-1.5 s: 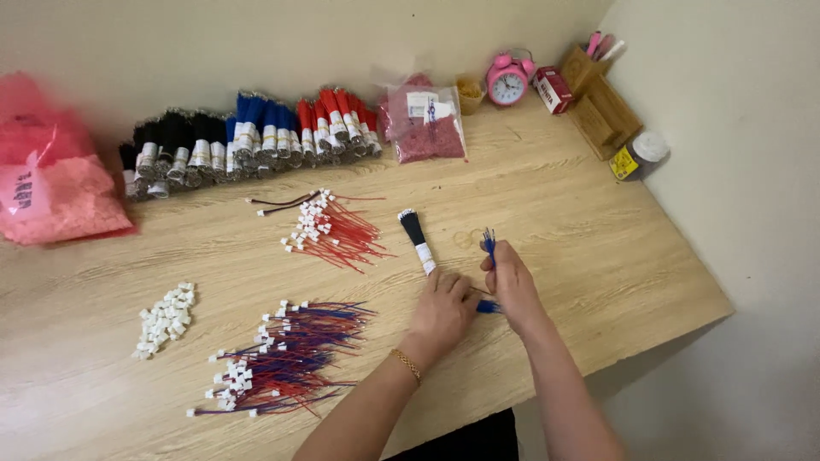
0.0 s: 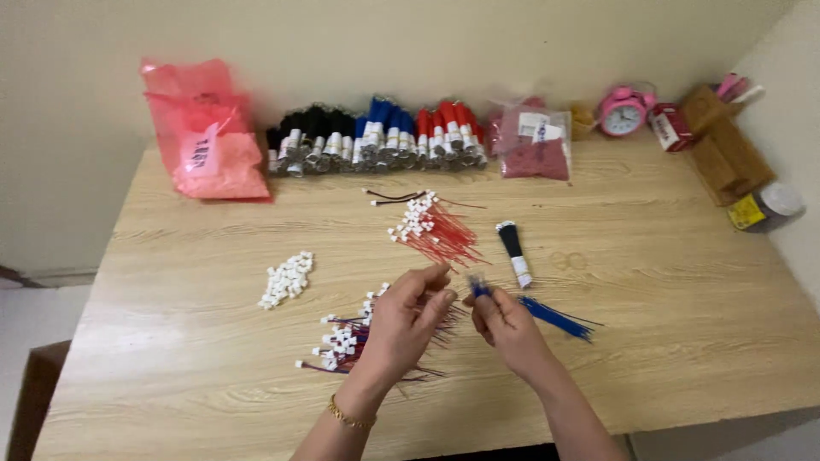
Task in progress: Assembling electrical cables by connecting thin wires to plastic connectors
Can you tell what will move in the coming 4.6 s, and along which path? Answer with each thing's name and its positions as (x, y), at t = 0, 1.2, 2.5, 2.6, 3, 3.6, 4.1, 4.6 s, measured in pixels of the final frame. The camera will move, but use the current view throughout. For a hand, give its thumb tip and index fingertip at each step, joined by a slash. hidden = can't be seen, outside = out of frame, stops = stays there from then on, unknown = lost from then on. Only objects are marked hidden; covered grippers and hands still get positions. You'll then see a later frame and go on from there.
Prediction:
handful of blue wires: (480, 291) (459, 261) (469, 284) (468, 288) (466, 301) (464, 298) (456, 299) (490, 259)
red wire with white connector: hidden (417, 250) (441, 297) (440, 297) (431, 299) (434, 299) (433, 298) (411, 294)
left hand: (449, 294)/(447, 268) (393, 245)/(389, 243) (430, 291)/(437, 291) (429, 292)/(436, 291) (422, 295)/(429, 284) (423, 295)/(432, 287) (424, 300)/(430, 291) (391, 283)/(397, 279)
right hand: (478, 300)/(479, 313) (453, 263)/(446, 265) (457, 284)/(450, 290) (451, 291)/(450, 289) (441, 306)/(445, 303) (448, 304)/(458, 308) (443, 304)/(452, 307) (477, 262)/(471, 269)

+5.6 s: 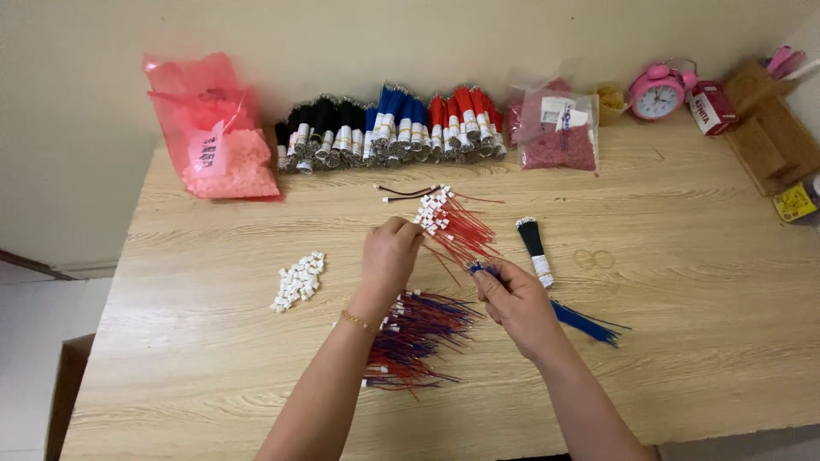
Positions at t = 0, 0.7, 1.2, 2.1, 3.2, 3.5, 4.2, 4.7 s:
handful of blue wires: (487, 273) (496, 310) (490, 314) (478, 311) (471, 309) (468, 309) (479, 268) (484, 290)
red wire with white connector: (442, 241) (483, 290) (458, 300) (453, 307) (449, 306) (449, 304) hidden hidden
red wire with white connector: (438, 259) (438, 259) (438, 259) (438, 259) (438, 259) (438, 259) (429, 251) (411, 222)
left hand: (422, 239)/(421, 236) (457, 300)/(458, 296) (447, 308)/(453, 293) (445, 308)/(449, 293) (443, 307)/(447, 294) (446, 305)/(448, 293) (404, 244)/(403, 230) (398, 236)/(399, 226)
right hand: (477, 272)/(473, 277) (473, 313)/(470, 305) (472, 312)/(476, 306) (465, 312)/(473, 311) (455, 312)/(466, 312) (451, 310)/(458, 308) (479, 270)/(472, 277) (471, 280)/(471, 285)

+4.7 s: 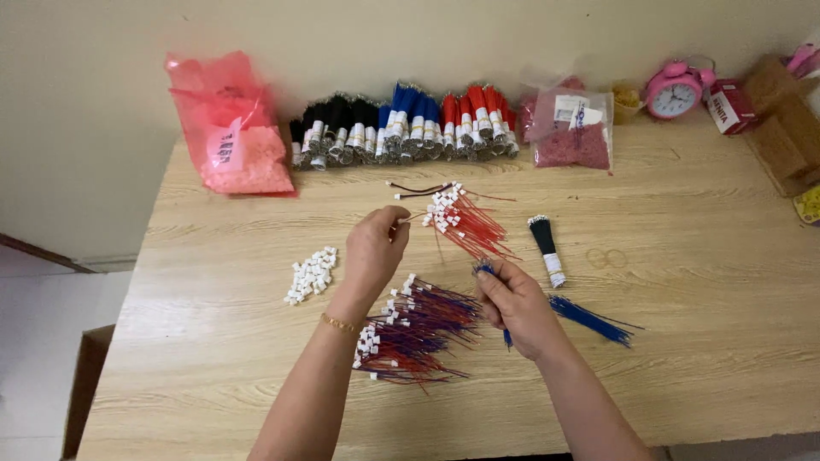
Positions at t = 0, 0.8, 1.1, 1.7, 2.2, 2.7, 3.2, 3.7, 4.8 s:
handful of blue wires: (492, 284) (509, 309) (514, 316) (513, 326) (508, 326) (501, 325) (527, 295) (531, 308) (506, 329)
red wire with white connector: (420, 216) (480, 308) (483, 321) (477, 319) (469, 319) (467, 318) (461, 309) hidden hidden
red wire with white connector: hidden hidden (504, 399) (504, 399) (504, 399) (504, 399) (504, 399) (483, 335) (515, 410)
left hand: (407, 230)/(408, 220) (475, 309)/(481, 305) (476, 318)/(480, 314) (465, 320)/(472, 309) (456, 314)/(465, 304) (456, 316)/(463, 306) (425, 309)/(430, 300) (474, 347)/(467, 333) (469, 329)/(473, 323)
right hand: (479, 274)/(478, 279) (488, 309)/(484, 307) (489, 318)/(490, 318) (491, 328)/(494, 325) (484, 328)/(490, 328) (481, 328)/(488, 327) (517, 300)/(507, 306) (516, 303)/(517, 304) (492, 329)/(487, 332)

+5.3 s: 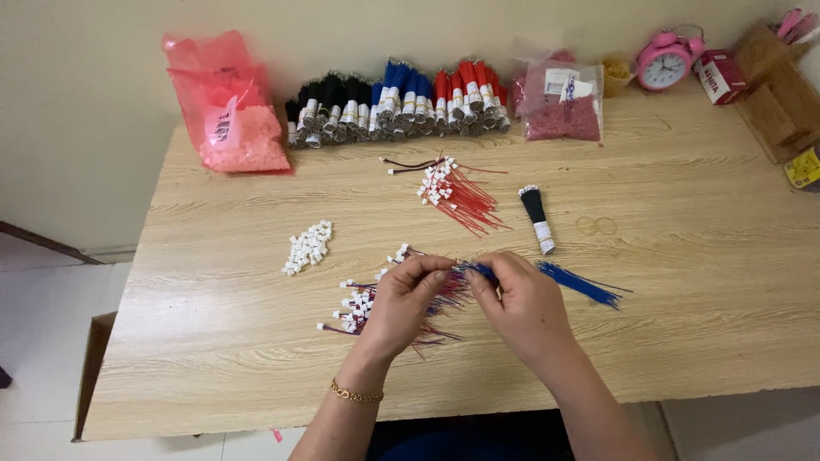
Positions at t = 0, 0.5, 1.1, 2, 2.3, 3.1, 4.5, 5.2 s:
handful of blue wires: (484, 273) (477, 277) (471, 276) (507, 241) (513, 226) (482, 237) (483, 267) (481, 268)
red wire with white connector: (456, 271) (445, 272) (449, 266) (439, 238) hidden hidden hidden hidden
red wire with white connector: hidden hidden hidden hidden hidden (441, 208) (456, 265) (451, 272)
left hand: (444, 272)/(451, 263) (441, 274)/(445, 259) (442, 274)/(444, 259) (420, 258)/(422, 247) (425, 226)/(416, 215) (417, 204)/(419, 194) (445, 270)/(451, 256) (447, 273)/(451, 257)
right hand: (467, 270)/(472, 268) (460, 278)/(467, 277) (459, 277)/(468, 276) (494, 234)/(486, 241) (506, 228)/(501, 234) (484, 239)/(474, 247) (468, 269)/(470, 269) (466, 272)/(474, 272)

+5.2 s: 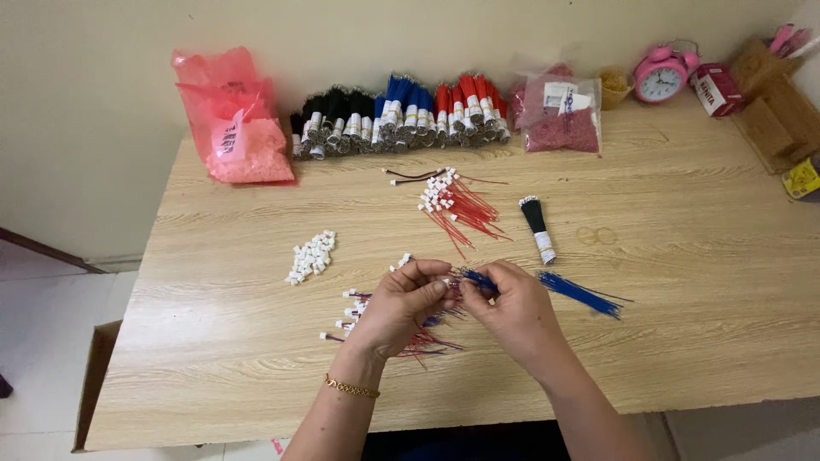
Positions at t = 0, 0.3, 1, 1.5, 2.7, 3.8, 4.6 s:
handful of blue wires: (479, 280) (476, 282) (471, 274) (473, 273) (470, 277) (507, 243) (498, 237)
red wire with white connector: (450, 284) (449, 284) (445, 277) (443, 275) (444, 278) (442, 267) hidden
left hand: (446, 285)/(449, 269) (444, 283)/(446, 266) (439, 276)/(440, 260) (437, 276)/(439, 260) (440, 278)/(443, 264) (420, 262)/(423, 255) (454, 210)/(440, 207)
right hand: (464, 285)/(472, 285) (461, 285)/(469, 286) (454, 281)/(459, 279) (454, 280)/(460, 281) (454, 282)/(465, 282) (493, 243)/(485, 252) (491, 240)/(489, 252)

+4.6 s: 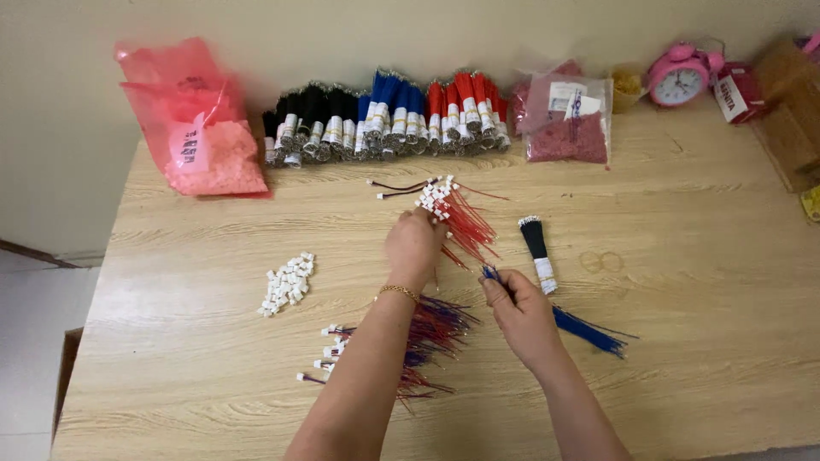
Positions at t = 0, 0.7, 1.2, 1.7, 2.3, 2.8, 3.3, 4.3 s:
handful of blue wires: (495, 278) (481, 291) (472, 325) (478, 335) (478, 337) (475, 336) (471, 335) (513, 284)
red wire with white connector: (451, 241) (461, 307) (462, 346) (444, 330) (441, 327) (440, 327) (443, 325) (431, 307)
left hand: (446, 232)/(431, 228) (450, 289)/(453, 278) (441, 313)/(447, 312) (419, 311)/(429, 305) (429, 323)/(435, 310) (428, 325)/(433, 311) (432, 324)/(435, 310) (406, 296)/(409, 287)
right hand: (488, 281)/(484, 293) (479, 296)/(473, 302) (456, 328)/(453, 330) (455, 336)/(453, 335) (455, 341)/(454, 338) (454, 343)/(453, 341) (452, 342)/(461, 340) (500, 288)/(488, 294)

